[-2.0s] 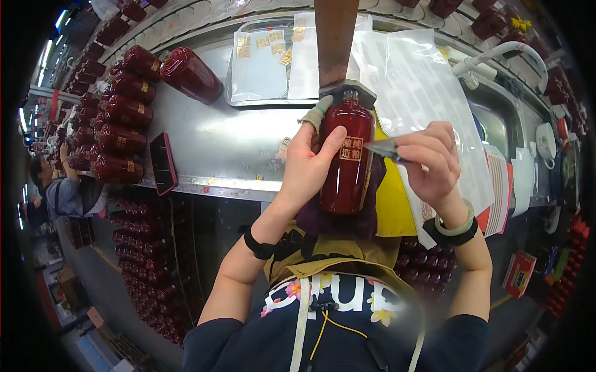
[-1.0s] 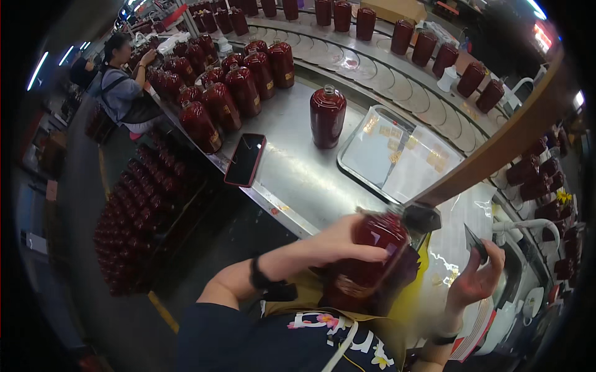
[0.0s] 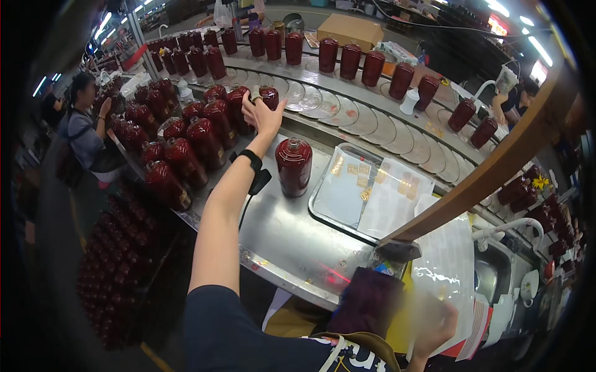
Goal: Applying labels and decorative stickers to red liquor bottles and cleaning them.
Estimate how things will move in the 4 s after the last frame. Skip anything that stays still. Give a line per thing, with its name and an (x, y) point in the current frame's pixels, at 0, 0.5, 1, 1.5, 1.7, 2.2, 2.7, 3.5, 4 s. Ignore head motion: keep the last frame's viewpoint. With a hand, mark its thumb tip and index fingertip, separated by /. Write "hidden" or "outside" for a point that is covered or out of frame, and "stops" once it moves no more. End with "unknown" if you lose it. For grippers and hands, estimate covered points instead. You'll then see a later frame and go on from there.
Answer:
red liquor bottle: (293, 167) (290, 168) (373, 292) (388, 287) (384, 287) stops
dark green scraper card: (430, 300) (414, 306) hidden hidden hidden hidden (403, 293) hidden hidden
left hand: (282, 101)/(255, 93) (304, 171)/(283, 144) (375, 261)/(379, 254) (387, 253)/(383, 255) (372, 217)/(370, 201) (380, 210)/(379, 196) (400, 211)/(409, 190) (362, 238)/(372, 228) (365, 233)/(375, 219)
right hand: (431, 309)/(441, 305) (421, 309)/(422, 302) (354, 334)/(402, 293) (365, 321)/(412, 281) (364, 315)/(409, 283) (362, 317)/(405, 285) (362, 316)/(404, 284) (363, 318)/(410, 284) (367, 321)/(407, 286)

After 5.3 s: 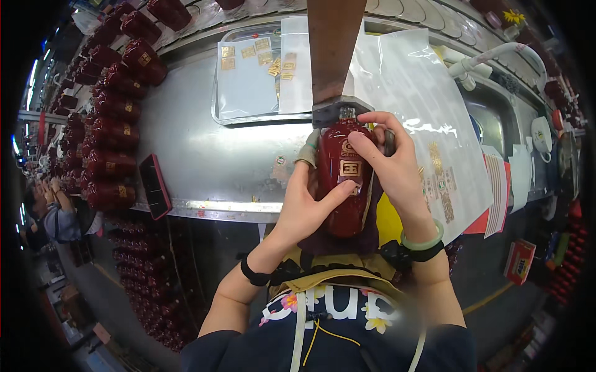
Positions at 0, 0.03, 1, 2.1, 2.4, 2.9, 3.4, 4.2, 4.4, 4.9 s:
dark green scraper card: (388, 142) (388, 142) (389, 172) (393, 169) (392, 160) (391, 160) (391, 162) (367, 143) (359, 137) (350, 123)
left hand: (352, 183)/(325, 136) (352, 183)/(325, 136) (340, 163)/(323, 129) (341, 162)/(324, 130) (342, 146)/(327, 121) (344, 145)/(330, 121) (349, 169)/(322, 130) (338, 139)/(334, 119) (311, 130)/(331, 120) (295, 160)/(305, 122)
right hand: (350, 139)/(358, 123) (350, 139)/(358, 123) (357, 168)/(372, 132) (360, 163)/(371, 131) (357, 153)/(367, 129) (358, 152)/(367, 128) (355, 159)/(369, 128) (372, 142)/(378, 119) (371, 144)/(364, 124) (356, 117)/(347, 101)

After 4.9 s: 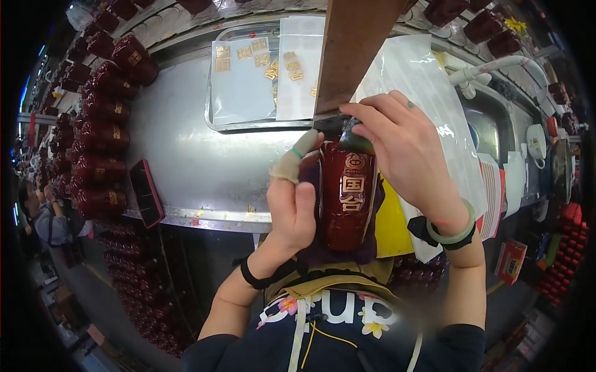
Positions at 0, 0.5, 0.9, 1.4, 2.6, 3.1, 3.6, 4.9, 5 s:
dark green scraper card: (355, 136) (402, 132) (397, 141) (399, 154) (392, 194) (390, 194) hidden (391, 182) (392, 182)
left hand: (298, 176)/(307, 132) (366, 222)/(357, 167) (360, 215)/(356, 169) (332, 186)/(321, 144) (342, 206)/(345, 190) (341, 193)/(312, 140) (350, 190)/(321, 140) (346, 176)/(324, 134) (342, 178)/(319, 133)
right hand: (362, 130)/(353, 113) (409, 120)/(402, 106) (406, 131)/(399, 116) (403, 147)/(395, 125) (369, 189)/(379, 153) (354, 199)/(377, 153) unknown

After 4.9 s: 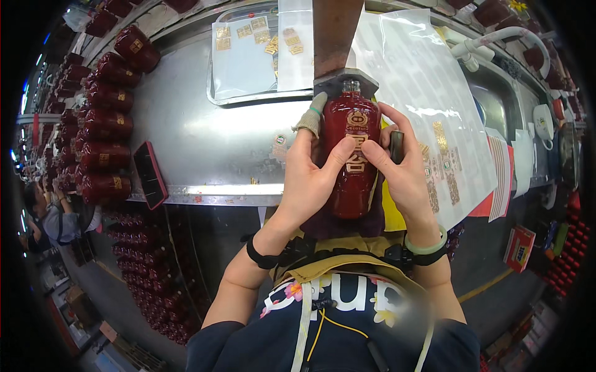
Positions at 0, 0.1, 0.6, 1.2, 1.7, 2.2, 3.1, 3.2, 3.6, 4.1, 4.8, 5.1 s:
dark green scraper card: (397, 147) (398, 146) (395, 152) (396, 151) (395, 130) (369, 88) (433, 132) (437, 136) (430, 141) (421, 130) (340, 184) (375, 105)
left hand: (349, 139)/(326, 100) (345, 140)/(321, 100) (349, 155)/(319, 105) (352, 155)/(321, 105) (325, 141)/(321, 105) (266, 141)/(294, 106) (368, 207)/(355, 151) (374, 202)/(359, 145) (373, 187)/(353, 136) (373, 164)/(335, 111) (252, 158)/(303, 120) (264, 161)/(310, 121)
right hand: (361, 146)/(378, 110) (361, 145)/(378, 109) (360, 159)/(377, 111) (361, 159)/(378, 110) (392, 127)/(405, 87) (369, 123)/(365, 106) (437, 128)/(449, 112) (441, 133)/(453, 117) (437, 135)/(443, 119) (428, 122)/(431, 103) (361, 199)/(347, 193) (380, 129)/(374, 119)

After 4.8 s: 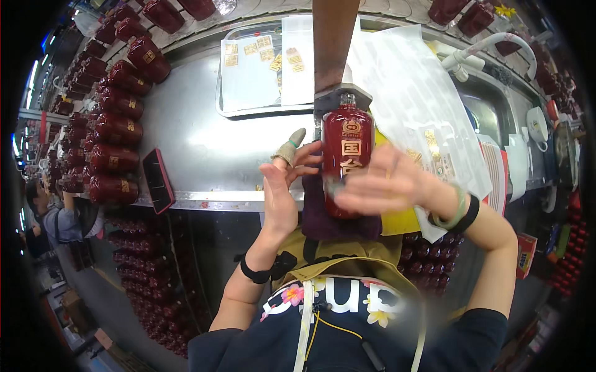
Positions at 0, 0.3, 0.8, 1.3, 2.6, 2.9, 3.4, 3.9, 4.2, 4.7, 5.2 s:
dark green scraper card: (337, 188) (367, 115) (337, 168) (467, 131) (488, 112) (467, 153) (402, 154) (401, 188) (403, 181) stops
gold band label with green seal: (441, 166) (441, 166) (441, 166) (441, 166) (472, 110) (433, 139) (365, 176) (346, 193) (352, 183) stops
left hand: (258, 163)/(303, 132) (268, 166)/(309, 133) (277, 168)/(311, 133) (284, 178)/(306, 144) (294, 173)/(287, 138) (377, 171)/(366, 106) (368, 195)/(373, 149) (333, 204)/(328, 181) (326, 182)/(325, 167) (328, 180)/(319, 162) (327, 182)/(317, 163)
right hand: (357, 202)/(344, 195) (372, 137)/(367, 128) (355, 180)/(346, 176) (458, 125)/(460, 110) (476, 104)/(476, 101) (432, 133)/(433, 120) (376, 178)/(366, 140) (373, 197)/(379, 192) (377, 181)/(384, 180) stops

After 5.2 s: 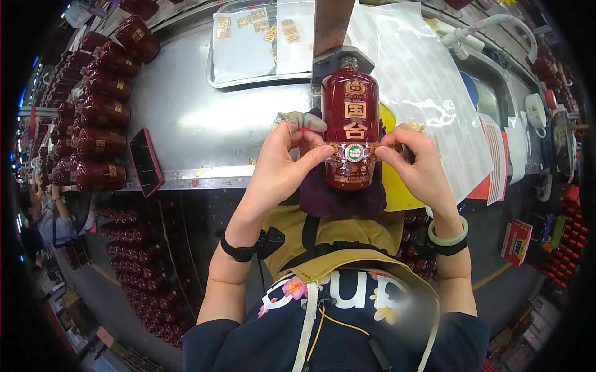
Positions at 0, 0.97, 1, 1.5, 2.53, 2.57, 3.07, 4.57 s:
dark green scraper card: (407, 153) (407, 153) (407, 153) (412, 122) (395, 147) (395, 147) (392, 148) (399, 160)
left hand: (328, 151)/(317, 132) (329, 152)/(317, 131) (330, 152)/(318, 131) (356, 164)/(321, 99) (345, 164)/(318, 102) (344, 164)/(318, 102) (344, 173)/(318, 104) (339, 221)/(331, 165)
right hand: (378, 152)/(385, 151) (377, 153)/(385, 151) (377, 153)/(385, 151) (418, 119)/(420, 96) (362, 165)/(373, 121) (361, 165)/(372, 120) (361, 173)/(372, 119) (400, 160)/(403, 138)

